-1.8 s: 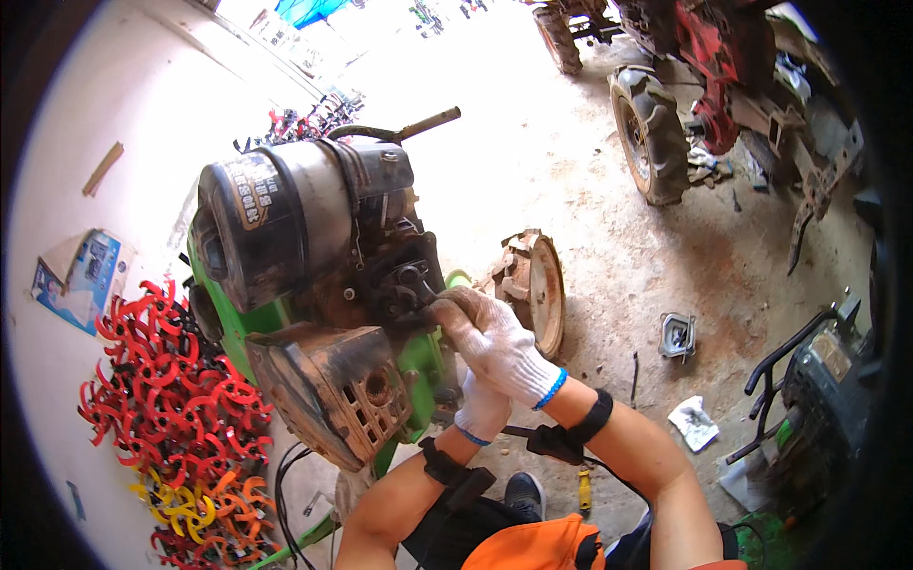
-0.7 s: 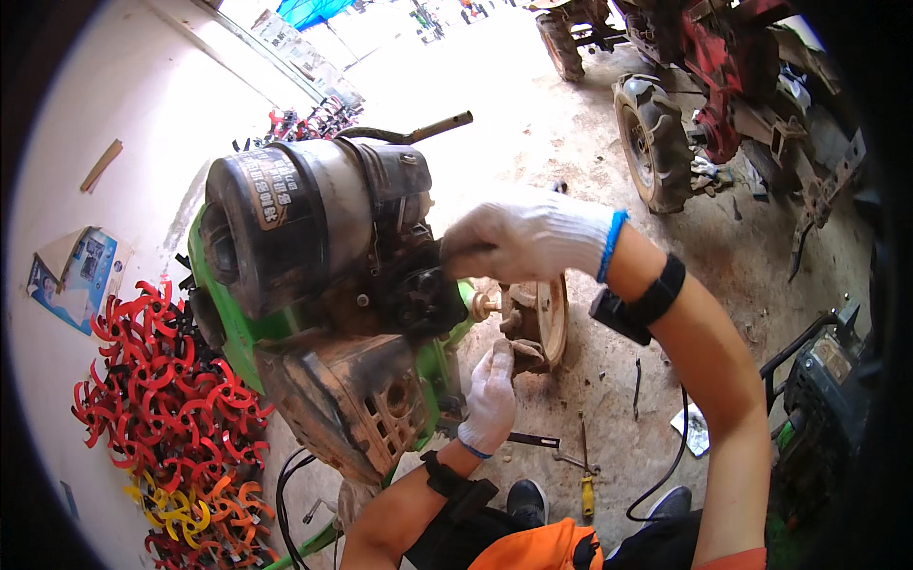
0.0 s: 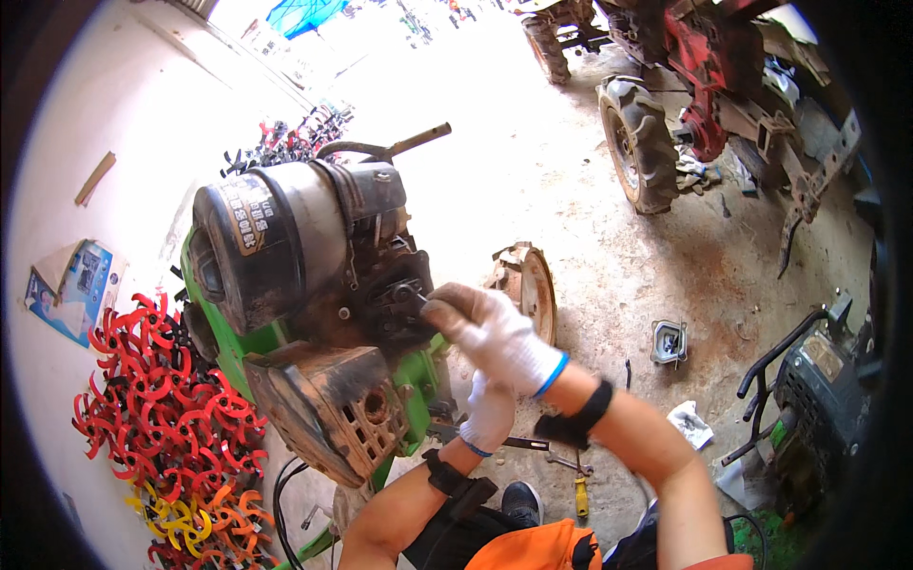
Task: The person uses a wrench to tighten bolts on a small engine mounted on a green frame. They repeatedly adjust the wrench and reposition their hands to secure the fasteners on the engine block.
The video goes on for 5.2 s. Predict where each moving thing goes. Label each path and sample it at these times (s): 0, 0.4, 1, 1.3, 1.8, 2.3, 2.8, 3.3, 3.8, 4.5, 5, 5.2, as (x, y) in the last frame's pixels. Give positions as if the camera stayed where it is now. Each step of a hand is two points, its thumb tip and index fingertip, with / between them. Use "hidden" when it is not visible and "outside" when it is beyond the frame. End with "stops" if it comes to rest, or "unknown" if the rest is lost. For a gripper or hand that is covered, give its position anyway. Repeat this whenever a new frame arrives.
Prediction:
dark metal ring wrench: (456, 316) (432, 330) (486, 275) (459, 229) (456, 314) (424, 340) (472, 329) (468, 240) (469, 255) (418, 352) (478, 298) (481, 276)
left hand: (487, 364)/(499, 347) (461, 366)/(476, 349) (482, 342)/(511, 345) (479, 344)/(511, 341) (483, 358)/(496, 347) (472, 366)/(491, 355) (473, 360)/(498, 350) (492, 346)/(521, 355) (503, 347)/(529, 356) (489, 360)/(492, 344) (497, 349)/(521, 356) (500, 345)/(523, 353)
right hand: (425, 312)/(421, 307) (420, 307)/(412, 307) (445, 295)/(445, 283) (428, 275)/(424, 264) (425, 309)/(429, 309) (411, 311)/(399, 315) (447, 332)/(442, 322) (433, 281)/(424, 274) (429, 286)/(423, 275) (406, 332)/(395, 331) (459, 301)/(452, 289) (436, 297)/(429, 285)

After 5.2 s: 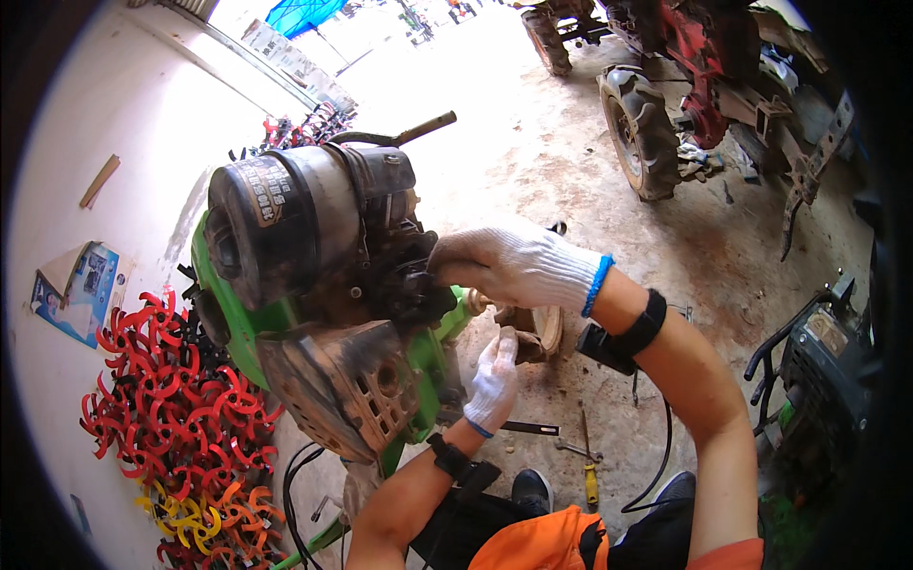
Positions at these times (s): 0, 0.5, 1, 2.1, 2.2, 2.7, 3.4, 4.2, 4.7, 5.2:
dark metal ring wrench: (488, 256) (471, 211) (453, 199) (480, 275) (464, 302) (445, 325) (476, 218) (430, 176) (436, 184) (436, 182)
left hand: (508, 329)/(531, 337) (506, 332)/(530, 340) (511, 334)/(534, 340) (519, 339)/(535, 344) (514, 351)/(516, 340) (499, 351)/(511, 346) (517, 332)/(537, 342) (526, 330)/(544, 338) stops
right hand: (445, 277)/(438, 267) (440, 256)/(430, 250) (430, 258)/(418, 246) (437, 277)/(432, 269) (434, 291)/(431, 290) (422, 314)/(424, 305) (448, 264)/(429, 256) (424, 243)/(410, 229) (436, 247)/(420, 235) (425, 245)/(413, 234)

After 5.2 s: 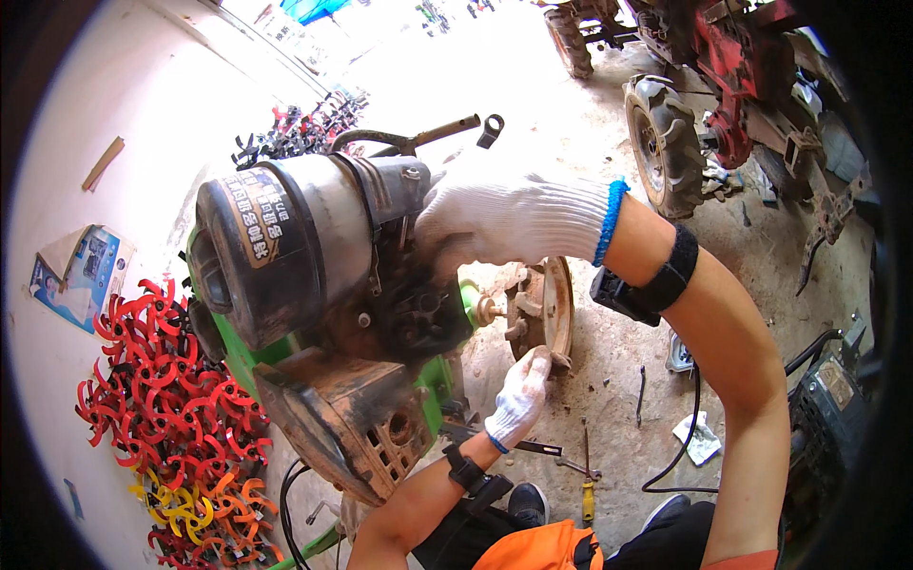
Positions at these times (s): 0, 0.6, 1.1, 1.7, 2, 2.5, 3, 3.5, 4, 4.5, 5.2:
dark metal ring wrench: (459, 197) (485, 235) (462, 351) (441, 345) (443, 350) (449, 350) (534, 315) (500, 227) (458, 201) (440, 184) (445, 366)
left hand: (544, 351)/(560, 361) (548, 352)/(566, 363) (536, 360)/(542, 357) (512, 366)/(506, 359) (524, 367)/(528, 363) (529, 364)/(534, 364) (544, 367)/(555, 366) (547, 364)/(558, 370) (549, 366)/(561, 375) (553, 365)/(561, 373) (549, 366)/(560, 365)
right hand: (443, 268)/(430, 252) (461, 274)/(451, 262) (446, 335)/(446, 333) (428, 365)/(432, 334) (430, 341)/(426, 335) (439, 357)/(452, 331) (506, 308)/(494, 291) (468, 283)/(455, 277) (454, 253)/(436, 241) (441, 261)/(440, 250) (435, 340)/(434, 342)

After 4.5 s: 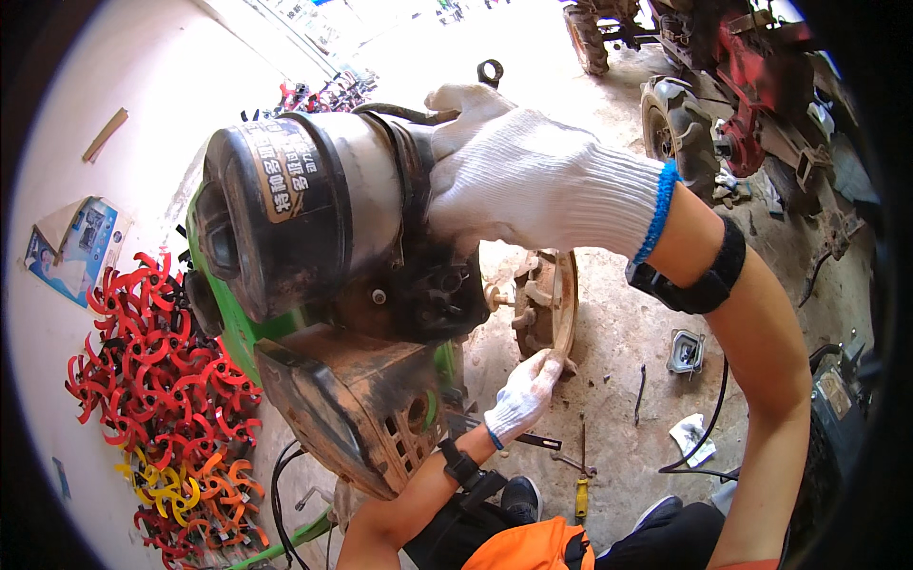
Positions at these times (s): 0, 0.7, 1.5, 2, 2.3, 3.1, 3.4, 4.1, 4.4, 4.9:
dark metal ring wrench: (468, 160) (453, 352) (552, 302) (517, 215) (511, 202) (458, 340) (442, 339) (477, 315) (531, 295) (512, 207)
left hand: (560, 357)/(567, 366) (555, 358)/(565, 358) (556, 364)/(565, 368) (558, 362)/(566, 371) (563, 360)/(570, 369) (557, 365)/(559, 366) (541, 369)/(544, 373) (562, 388)/(557, 368) (567, 370)/(569, 376) (569, 369)/(572, 377)
right hand: (464, 239)/(463, 228) (447, 324)/(442, 326) (521, 299)/(512, 287) (484, 267)/(477, 250) (476, 267)/(461, 247) (456, 314)/(442, 323) (450, 304)/(421, 317) (459, 289)/(431, 288) (506, 293)/(497, 275) (477, 261)/(466, 248)

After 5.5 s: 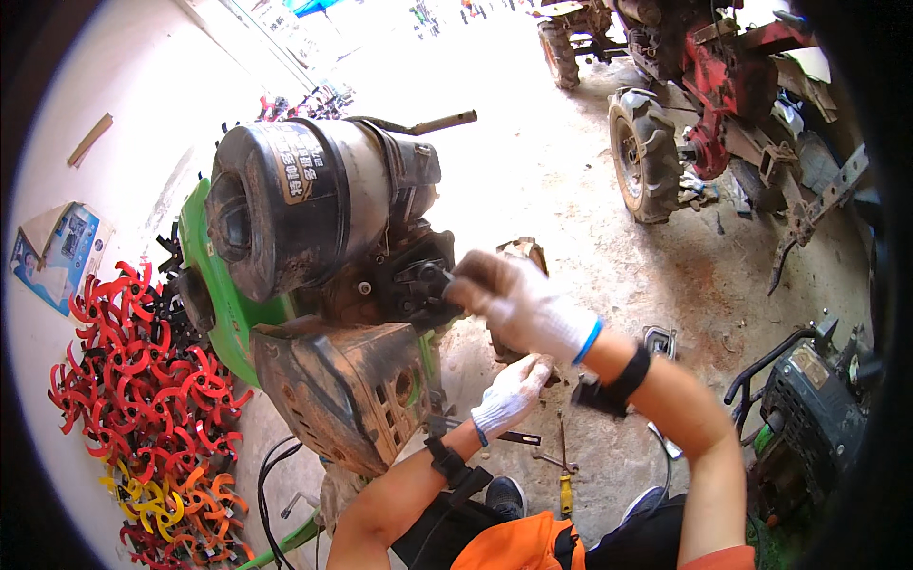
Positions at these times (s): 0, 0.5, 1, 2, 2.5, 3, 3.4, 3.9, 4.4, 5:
dark metal ring wrench: (492, 292) (513, 292) (478, 213) (519, 296) (502, 260) (496, 244) (486, 228) (493, 285) (469, 326) (508, 279)
left hand: (547, 366)/(546, 362) (553, 362)/(557, 371) (554, 366)/(554, 368) (549, 370)/(552, 366) (559, 364)/(558, 367) (560, 366)/(559, 368) (567, 367)/(563, 368) stops
right hand: (446, 291)/(450, 274) (467, 286)/(456, 272) (452, 260)/(441, 247) (489, 282)/(471, 279) (465, 274)/(451, 248) (466, 277)/(440, 261) (468, 273)/(440, 262) (462, 294)/(446, 276) (447, 311)/(444, 275) (485, 295)/(464, 267)

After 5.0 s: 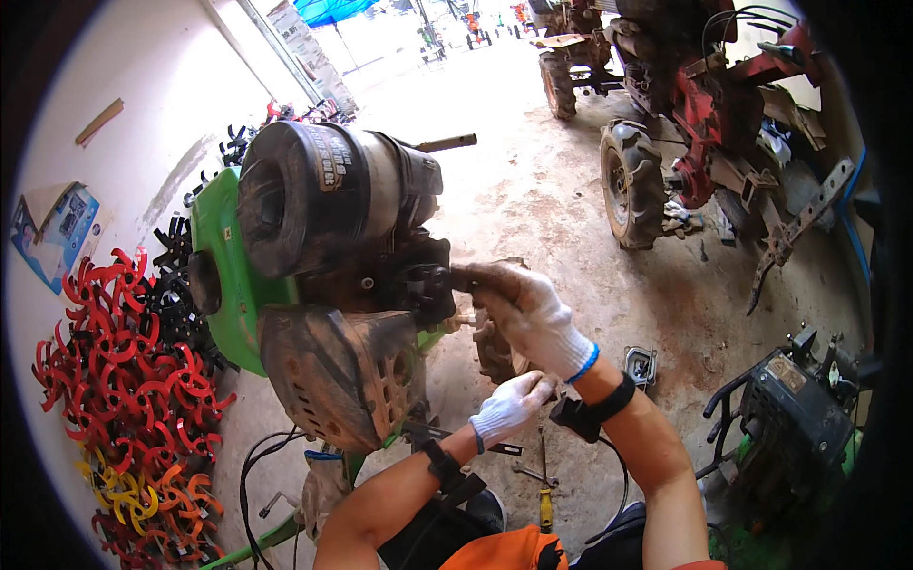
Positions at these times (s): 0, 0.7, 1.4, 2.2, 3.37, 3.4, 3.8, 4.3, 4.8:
dark metal ring wrench: (496, 288) (473, 218) (449, 345) (481, 232) (492, 291) (492, 286) (486, 240) (452, 318) (436, 319)
right hand: (475, 302)/(457, 275) (465, 249)/(444, 249) (439, 329)/(441, 311) (450, 257)/(438, 250) (462, 292)/(453, 281) (463, 290)/(453, 280) (454, 263)/(443, 258) (429, 302)/(428, 296) (430, 305)/(423, 307)

